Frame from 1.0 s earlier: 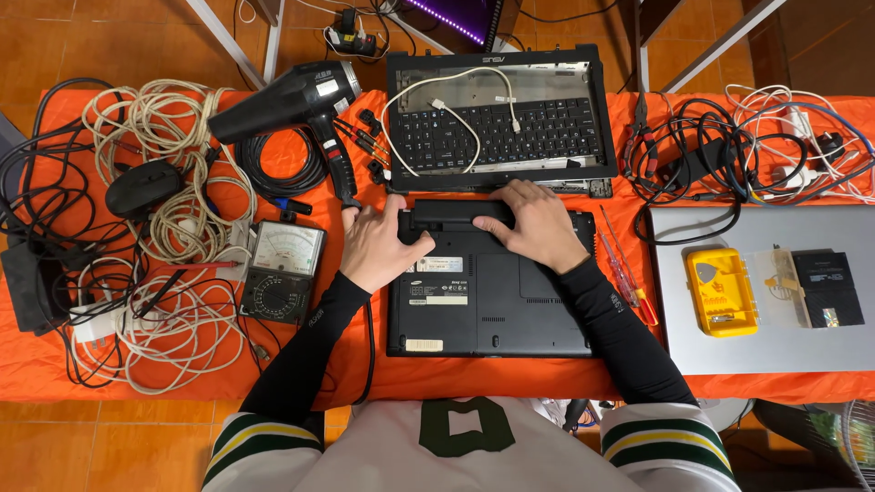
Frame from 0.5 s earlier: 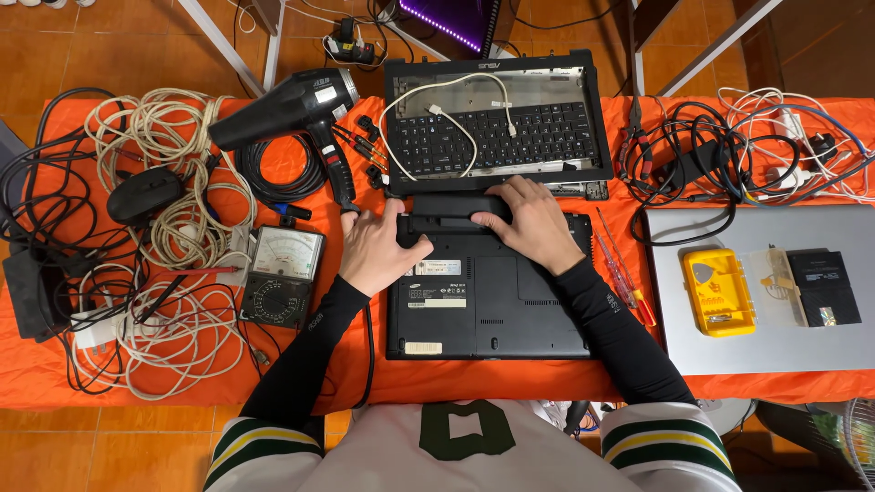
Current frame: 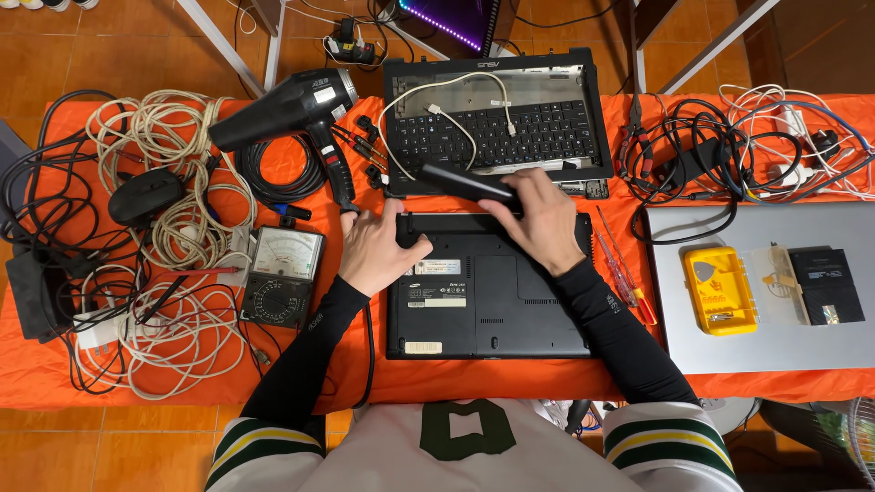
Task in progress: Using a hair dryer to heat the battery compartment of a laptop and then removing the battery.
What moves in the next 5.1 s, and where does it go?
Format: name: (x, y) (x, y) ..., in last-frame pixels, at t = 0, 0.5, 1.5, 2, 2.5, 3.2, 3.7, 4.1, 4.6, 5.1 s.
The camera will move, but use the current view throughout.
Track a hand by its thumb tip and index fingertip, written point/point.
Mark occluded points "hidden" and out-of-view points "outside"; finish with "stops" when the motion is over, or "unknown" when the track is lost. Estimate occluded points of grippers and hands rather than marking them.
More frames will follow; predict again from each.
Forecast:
black laptop battery pack: (481, 187) (499, 171) (462, 211) (468, 210) (467, 206) (464, 203) stops
left hand: (425, 241)/(399, 213) (426, 237)/(398, 219) (429, 213)/(412, 197) (416, 206)/(414, 195) (412, 204)/(414, 193) stops
right hand: (482, 208)/(504, 187) (491, 211)/(500, 187) (484, 223)/(491, 197) (501, 216)/(500, 182) (500, 208)/(501, 188) (499, 203)/(502, 185) (499, 208)/(500, 188) stops

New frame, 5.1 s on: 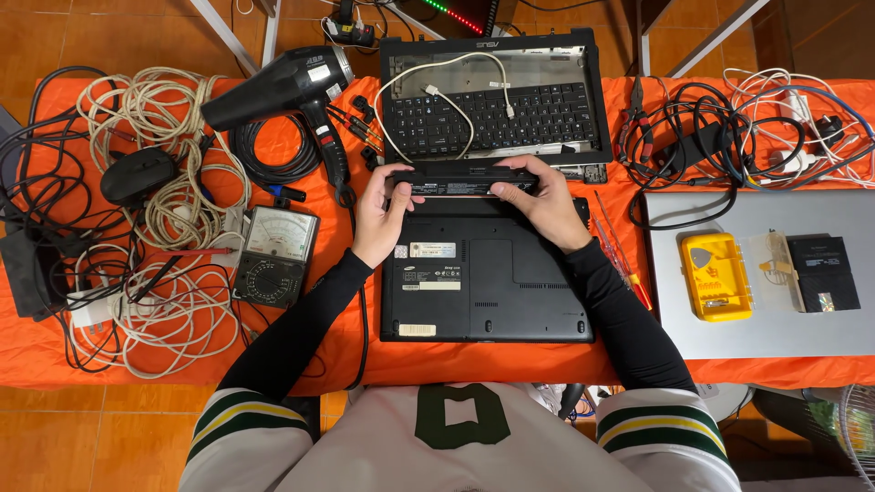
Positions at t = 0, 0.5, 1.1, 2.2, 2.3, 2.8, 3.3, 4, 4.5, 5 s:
left hand: (408, 185)/(411, 172) (409, 185)/(411, 172) (408, 186)/(411, 172) (408, 186)/(410, 173) (407, 186)/(410, 173) (408, 187)/(410, 173) (407, 187)/(410, 174) (408, 189)/(408, 173) (422, 197)/(420, 177) (429, 200)/(426, 180)
right hand: (495, 189)/(498, 167) (494, 190)/(497, 168) (493, 189)/(496, 169) (492, 190)/(495, 169) (492, 191)/(495, 171) (492, 191)/(494, 171) (492, 190)/(494, 170) (492, 194)/(493, 169) (508, 200)/(513, 179) (509, 201)/(516, 179)

